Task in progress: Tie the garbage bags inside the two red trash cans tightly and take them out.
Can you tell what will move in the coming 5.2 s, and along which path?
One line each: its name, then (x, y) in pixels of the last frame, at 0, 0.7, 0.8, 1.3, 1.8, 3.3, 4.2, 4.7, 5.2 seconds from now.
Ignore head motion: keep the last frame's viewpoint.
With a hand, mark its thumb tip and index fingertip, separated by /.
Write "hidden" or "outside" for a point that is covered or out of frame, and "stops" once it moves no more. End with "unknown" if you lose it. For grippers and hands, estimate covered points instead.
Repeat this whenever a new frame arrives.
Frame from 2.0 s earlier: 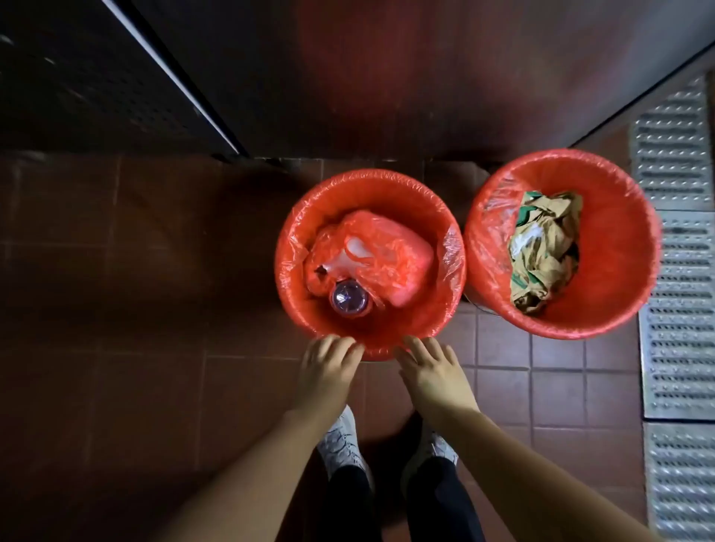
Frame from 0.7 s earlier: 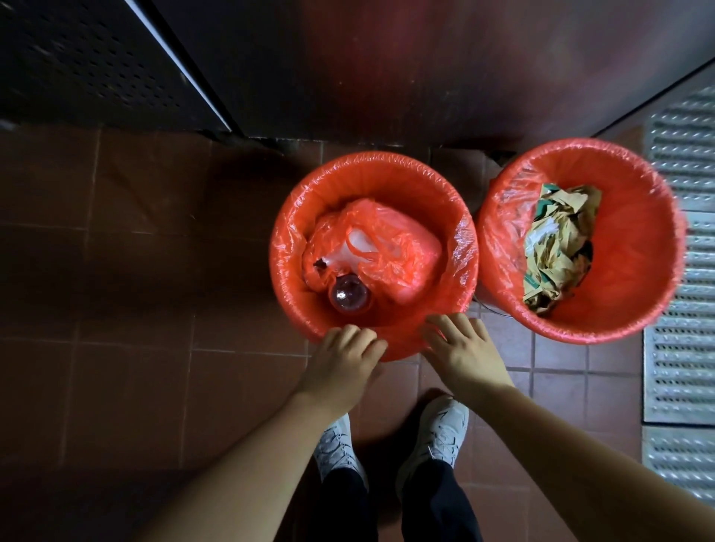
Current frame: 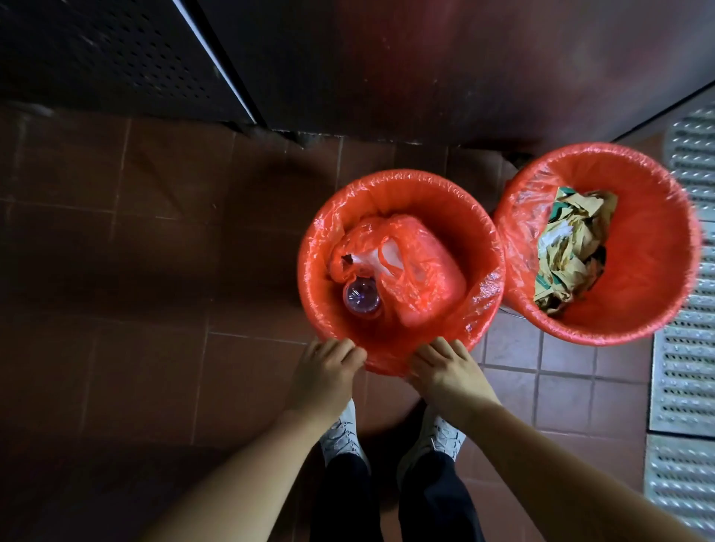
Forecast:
red garbage bag with plastic waste: (400, 272) (395, 287) (395, 287) (394, 287) (398, 281) (399, 289) stops
left hand: (350, 369)/(358, 366) (364, 379)/(374, 363) (374, 391)/(378, 372) (373, 338)/(376, 345) (386, 353)/(390, 337) (362, 308)/(361, 298) (322, 253)/(324, 265) (330, 256)/(323, 241) (311, 224)/(309, 226)
right hand: (415, 379)/(417, 373) (425, 384)/(421, 384) (416, 375)/(415, 371) (440, 377)/(437, 356) (452, 339)/(448, 328) (433, 293)/(435, 294) (471, 283)/(463, 284) (465, 292)/(470, 291) (479, 307)/(474, 312)

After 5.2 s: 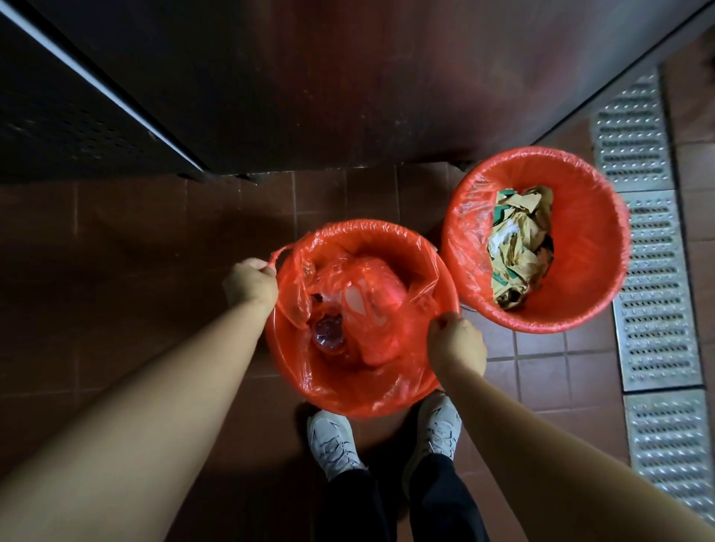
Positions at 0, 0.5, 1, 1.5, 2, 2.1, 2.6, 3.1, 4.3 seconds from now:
red garbage bag with plastic waste: (362, 313) (367, 307) (366, 312) (375, 321) (372, 331) (374, 331) (363, 319) (360, 323) (366, 329)
left hand: (270, 266)/(270, 267) (315, 276)/(316, 284) (313, 313)/(335, 311) (357, 352)/(367, 340) (356, 363)/(365, 360) (364, 362)/(374, 359) (243, 323)/(237, 336) (227, 308)/(211, 317) (324, 345)/(312, 334)
right hand: (440, 318)/(438, 323) (446, 295)/(440, 315) (441, 311)/(415, 297) (390, 339)/(354, 285) (378, 360)/(319, 316) (369, 363)/(330, 328) (436, 314)/(450, 321) (449, 368)/(464, 363) (361, 350)/(372, 345)

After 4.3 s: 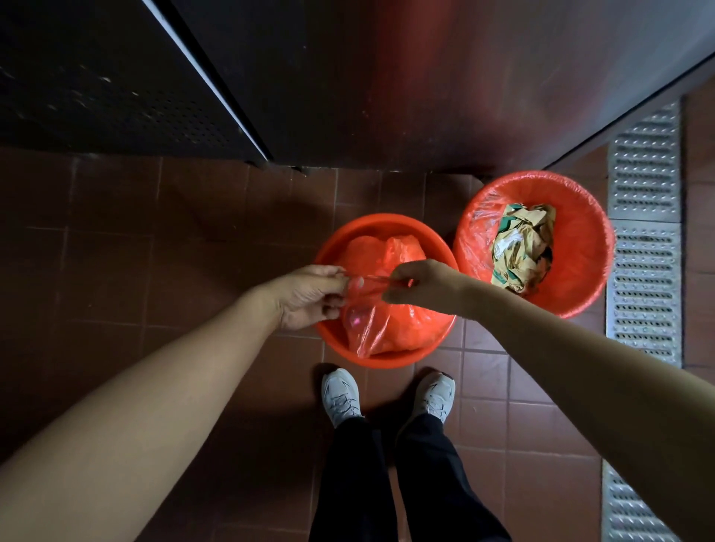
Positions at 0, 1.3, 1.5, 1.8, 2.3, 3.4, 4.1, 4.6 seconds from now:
red garbage bag with plastic waste: (387, 296) (383, 286) (385, 279) stops
red garbage bag with paper scraps: (532, 246) (532, 246) (532, 246) (532, 246) (541, 242) (530, 238) (541, 258) (558, 259)
left hand: (362, 288)/(355, 281) (359, 272)/(354, 262) (381, 255)/(374, 272) (473, 264)/(455, 279) (539, 312)/(533, 300) (537, 285)/(533, 281) (530, 335)/(545, 328) (558, 298)/(568, 296)
right hand: (384, 297)/(392, 296) (422, 289)/(426, 297) (462, 283)/(470, 299) (547, 286)/(553, 303) (586, 317)/(575, 308) (562, 297)/(561, 286) (611, 321)/(604, 325) (629, 305)/(611, 299)

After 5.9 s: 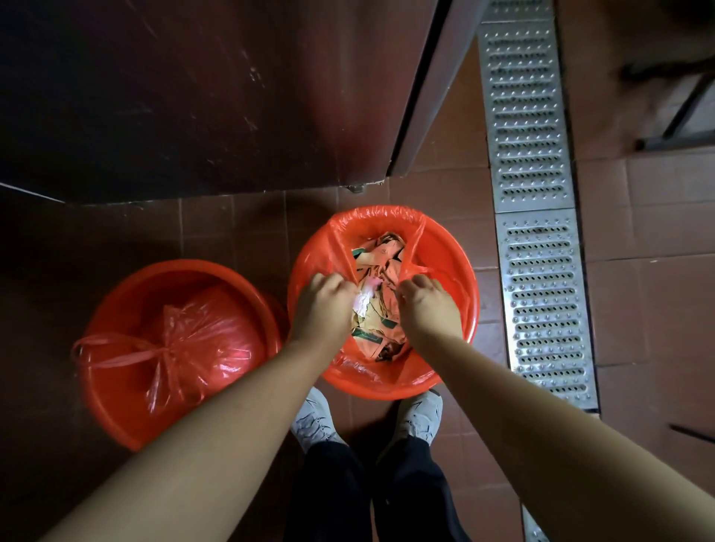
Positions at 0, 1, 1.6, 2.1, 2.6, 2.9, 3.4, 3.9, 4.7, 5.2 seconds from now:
red garbage bag with paper scraps: (378, 300) (389, 300) (409, 299) (463, 302) (523, 297) (528, 330) (526, 382) (447, 277) (458, 287) (475, 275)
left hand: (343, 298)/(349, 296) (326, 258)/(327, 263) (370, 257)/(386, 264) (407, 248)/(420, 259) (471, 225)/(493, 235) (527, 251)/(544, 243) (618, 342)/(598, 332) (332, 232)/(327, 235) (326, 183)/(317, 194) (482, 279)/(481, 276)
right hand: (402, 298)/(400, 287) (466, 283)/(466, 288) (504, 305)/(488, 299) (552, 286)/(545, 295) (615, 266)/(589, 270) (619, 292)/(569, 201) (535, 329)/(547, 301) (606, 324)/(626, 337) (579, 342)/(617, 369) (525, 318)/(475, 223)

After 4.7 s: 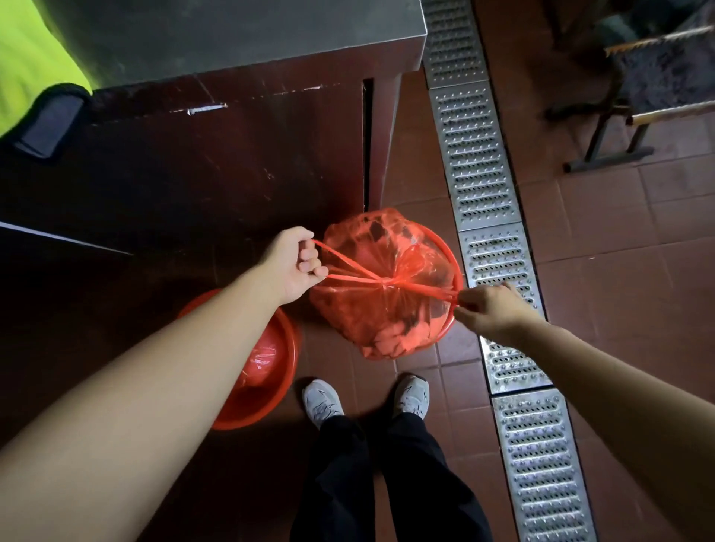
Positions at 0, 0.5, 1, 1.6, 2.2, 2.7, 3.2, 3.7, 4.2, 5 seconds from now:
red garbage bag with paper scraps: (383, 285) (381, 278) (373, 295) (373, 293) (377, 287) (373, 301) (232, 312) (129, 403) (206, 501) (294, 461)
left hand: (313, 240)/(308, 247) (378, 278)/(388, 278) (354, 261)/(342, 256) (311, 247)/(304, 269) (394, 314)/(409, 305) (329, 323)/(341, 304) (153, 381)/(171, 379) (63, 404)/(87, 397) (110, 445)/(121, 445) (236, 400)/(247, 392)
right hand: (454, 310)/(470, 321) (403, 294)/(380, 254) (400, 299)/(421, 302) (465, 321)/(461, 308) (409, 272)/(402, 292) (373, 255)/(376, 262) (291, 259)/(283, 260) (190, 356)/(177, 368) (255, 505)/(254, 514) (313, 482)/(313, 486)

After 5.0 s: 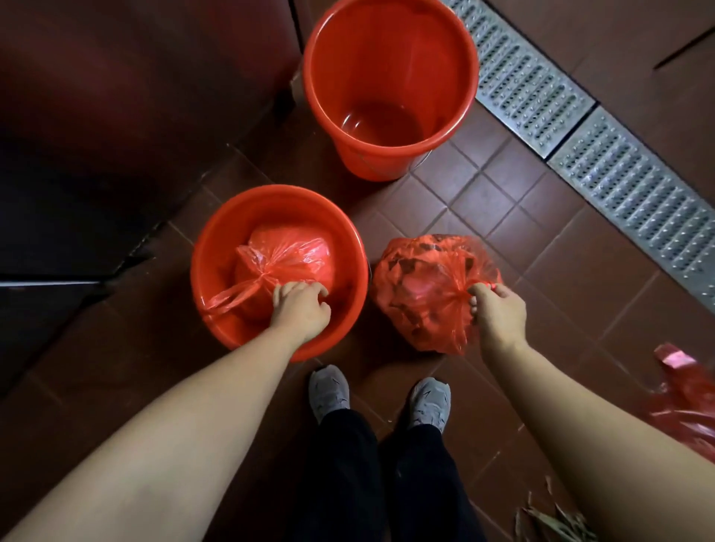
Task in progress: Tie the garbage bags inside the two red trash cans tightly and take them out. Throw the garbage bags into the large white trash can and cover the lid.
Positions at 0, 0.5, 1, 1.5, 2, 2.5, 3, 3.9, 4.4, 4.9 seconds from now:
red garbage bag with plastic waste: (285, 265) (291, 272) (288, 275) (270, 261) (117, 386) hidden hidden hidden hidden hidden
red garbage bag with paper scraps: (433, 293) (415, 283) (431, 284) (579, 283) hidden hidden hidden hidden hidden hidden
left hand: (322, 302)/(327, 291) (235, 293)/(238, 285) (252, 262)/(251, 265) (168, 211)/(166, 236) unknown
right hand: (471, 291)/(473, 295) (459, 291)/(459, 295) (493, 279)/(493, 288) outside unknown

